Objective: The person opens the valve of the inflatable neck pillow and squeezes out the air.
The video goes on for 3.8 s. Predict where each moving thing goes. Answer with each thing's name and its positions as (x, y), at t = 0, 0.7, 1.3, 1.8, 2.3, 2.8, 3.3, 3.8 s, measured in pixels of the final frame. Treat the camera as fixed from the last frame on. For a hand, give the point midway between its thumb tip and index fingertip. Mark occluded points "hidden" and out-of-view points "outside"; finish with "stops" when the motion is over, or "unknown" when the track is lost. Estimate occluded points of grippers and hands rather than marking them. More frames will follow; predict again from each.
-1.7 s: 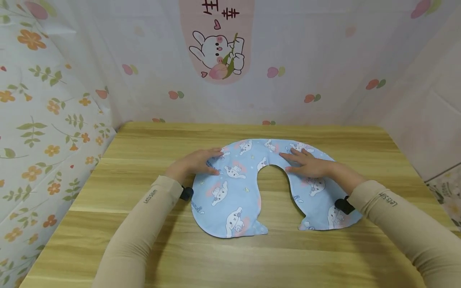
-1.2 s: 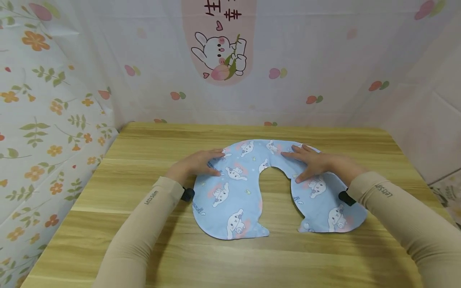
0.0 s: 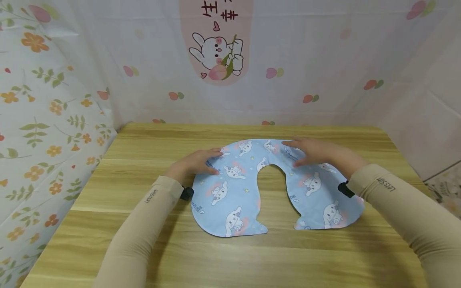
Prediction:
right hand: (291, 155) (269, 156) (260, 155) (253, 155) (248, 158) (244, 160) (248, 160) (233, 160)

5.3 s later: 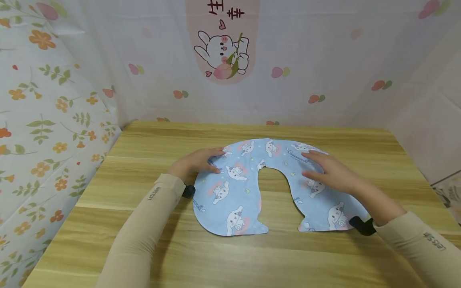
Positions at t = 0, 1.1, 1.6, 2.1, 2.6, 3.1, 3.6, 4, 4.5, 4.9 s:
right hand: (304, 165) (305, 185) (307, 188) (307, 187) (307, 184) (304, 174) (301, 158) (300, 162) (299, 165) (298, 170)

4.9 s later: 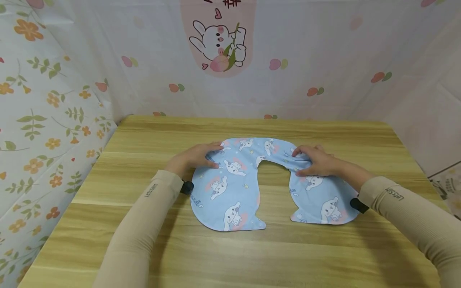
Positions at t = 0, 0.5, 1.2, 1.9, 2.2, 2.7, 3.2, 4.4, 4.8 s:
right hand: (297, 165) (298, 164) (302, 166) (302, 164) (286, 155) (261, 150) (258, 161) (245, 138) (237, 151)

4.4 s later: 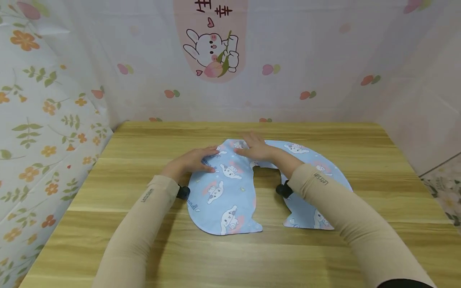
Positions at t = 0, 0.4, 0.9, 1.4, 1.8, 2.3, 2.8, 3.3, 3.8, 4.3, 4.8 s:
right hand: (240, 141) (232, 154) (236, 157) (235, 155) (229, 160) (229, 167) unknown

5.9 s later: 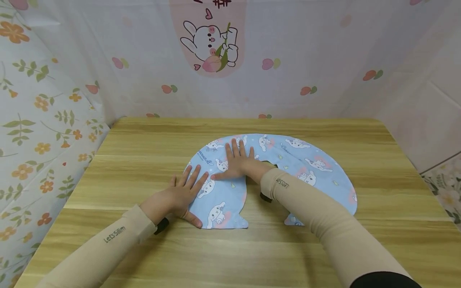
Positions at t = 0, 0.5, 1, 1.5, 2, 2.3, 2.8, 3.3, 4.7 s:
right hand: (222, 159) (222, 152) (223, 146) (245, 141) (311, 162) (320, 177) (307, 177) (302, 181) (317, 184)

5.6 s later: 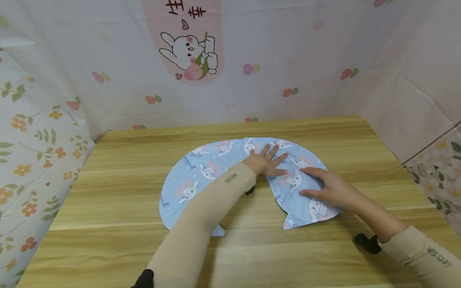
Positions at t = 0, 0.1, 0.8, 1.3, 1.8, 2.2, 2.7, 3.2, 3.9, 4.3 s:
left hand: (290, 162) (286, 160) (256, 148) (236, 156) (212, 151) (194, 159) (195, 205) (198, 211) (196, 201) (197, 196)
right hand: (303, 183) (303, 183) (304, 183) (302, 182) (313, 184) (318, 188) (308, 196) (305, 198) (301, 189) (299, 186)

